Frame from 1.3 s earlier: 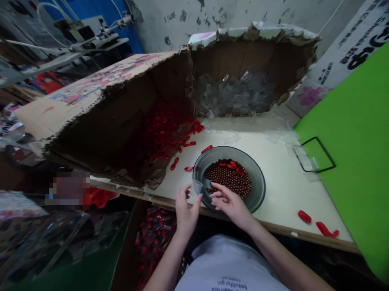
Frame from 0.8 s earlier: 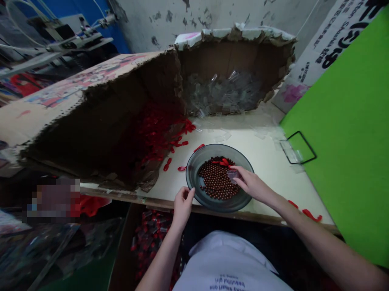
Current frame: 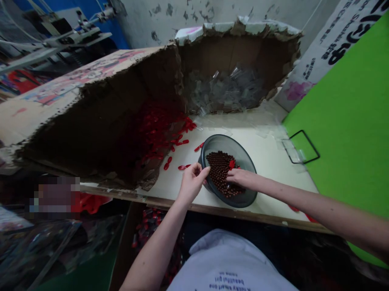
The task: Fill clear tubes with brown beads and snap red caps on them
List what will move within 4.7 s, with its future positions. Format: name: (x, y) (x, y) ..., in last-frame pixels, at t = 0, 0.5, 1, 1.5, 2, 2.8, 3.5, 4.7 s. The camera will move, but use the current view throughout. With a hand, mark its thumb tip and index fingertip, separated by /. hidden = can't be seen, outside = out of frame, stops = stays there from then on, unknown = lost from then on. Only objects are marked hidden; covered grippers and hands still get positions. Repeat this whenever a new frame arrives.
grey bowl of brown beads: (229, 171) (226, 175) (215, 181) stops
clear plastic tube: (218, 176) (208, 177) (214, 167) (208, 165) (208, 175) (200, 175) (201, 176) (206, 179)
red plastic cap: hidden hidden hidden hidden hidden (230, 172) (219, 166) (209, 173)
left hand: (210, 167)/(202, 175) (205, 182)/(199, 190) (190, 190)/(185, 198) (203, 169)/(207, 162) (207, 175)/(212, 176) (201, 176)/(201, 174) (200, 185)/(204, 173) (207, 182)/(210, 176)
right hand: (230, 181)/(228, 185) (211, 181)/(209, 177) (216, 173)/(215, 164) (211, 170)/(211, 153) (215, 170)/(211, 170) (232, 165)/(230, 166) (221, 171)/(224, 171) (212, 176)/(210, 175)

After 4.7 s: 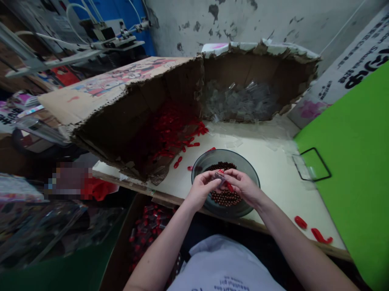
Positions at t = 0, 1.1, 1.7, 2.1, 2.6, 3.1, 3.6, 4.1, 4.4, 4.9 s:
grey bowl of brown beads: (226, 184) (226, 184) (226, 184) (226, 184) (226, 184) (226, 184) (226, 181) (234, 176) (235, 174) (236, 172)
clear plastic tube: (219, 179) (218, 177) (232, 199) (229, 200) (170, 198) hidden hidden hidden hidden hidden
clear plastic tube: hidden hidden hidden hidden hidden (296, 155) (281, 165) (238, 170) (234, 171) (227, 174)
red plastic cap: (222, 173) (225, 173) (243, 198) (239, 201) (174, 191) hidden hidden hidden hidden hidden
left hand: (221, 180)/(223, 176) (223, 176)/(224, 177) (239, 199)/(238, 200) (238, 199)/(235, 207) (173, 197)/(172, 196) (163, 203)/(160, 203) (201, 188)/(198, 195) (218, 176)/(209, 183) (221, 171)/(212, 177) (223, 167)/(213, 173)
right hand: (226, 176)/(222, 175) (231, 176)/(225, 172) (235, 158)/(214, 162) (242, 161)/(224, 162) (252, 167)/(245, 167) (287, 158)/(291, 155) (279, 165)/(282, 161) (240, 169)/(236, 170) (230, 165)/(231, 169) (228, 188)/(226, 190)

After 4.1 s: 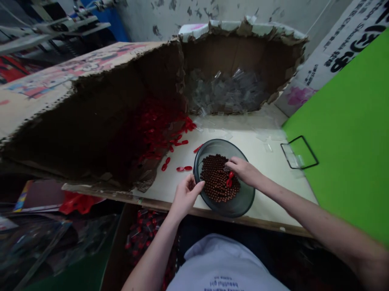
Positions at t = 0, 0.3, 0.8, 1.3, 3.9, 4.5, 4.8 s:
grey bowl of brown beads: (224, 178) (225, 175) (226, 173) (218, 179) (208, 189) stops
clear plastic tube: (228, 168) (224, 170) (216, 175) (207, 179) (213, 177) (202, 180) (204, 182)
red plastic cap: (230, 179) (230, 179) hidden hidden hidden (220, 162) (217, 164)
left hand: (205, 182)/(197, 189) (208, 175)/(199, 183) (210, 170)/(200, 178) (196, 186)/(188, 193) (214, 188)/(213, 172) (203, 182)/(202, 177) (204, 184)/(206, 178)
right hand: (230, 167)/(226, 169) (220, 163)/(222, 167) (219, 188)/(217, 190) (206, 186)/(205, 180) (217, 178)/(213, 178) (225, 171)/(216, 161) (222, 168)/(218, 162)

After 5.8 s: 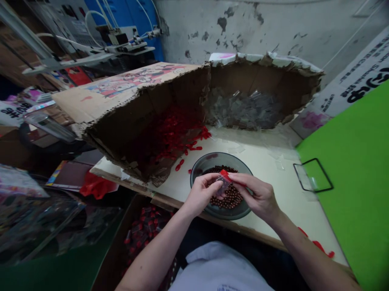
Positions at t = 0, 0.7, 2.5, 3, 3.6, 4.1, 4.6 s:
grey bowl of brown beads: (222, 186) (222, 186) (231, 183) (221, 180) stops
clear plastic tube: (221, 185) (229, 187) hidden hidden hidden hidden hidden
red plastic cap: (225, 175) (236, 180) hidden hidden hidden hidden hidden
left hand: (226, 182)/(227, 178) (233, 185)/(236, 182) (162, 257)/(163, 260) (191, 181)/(180, 167) (193, 177)/(194, 173) stops
right hand: (238, 186)/(230, 177) (245, 183)/(236, 178) (245, 202)/(245, 198) (242, 197)/(242, 196) (240, 195)/(240, 194) unknown

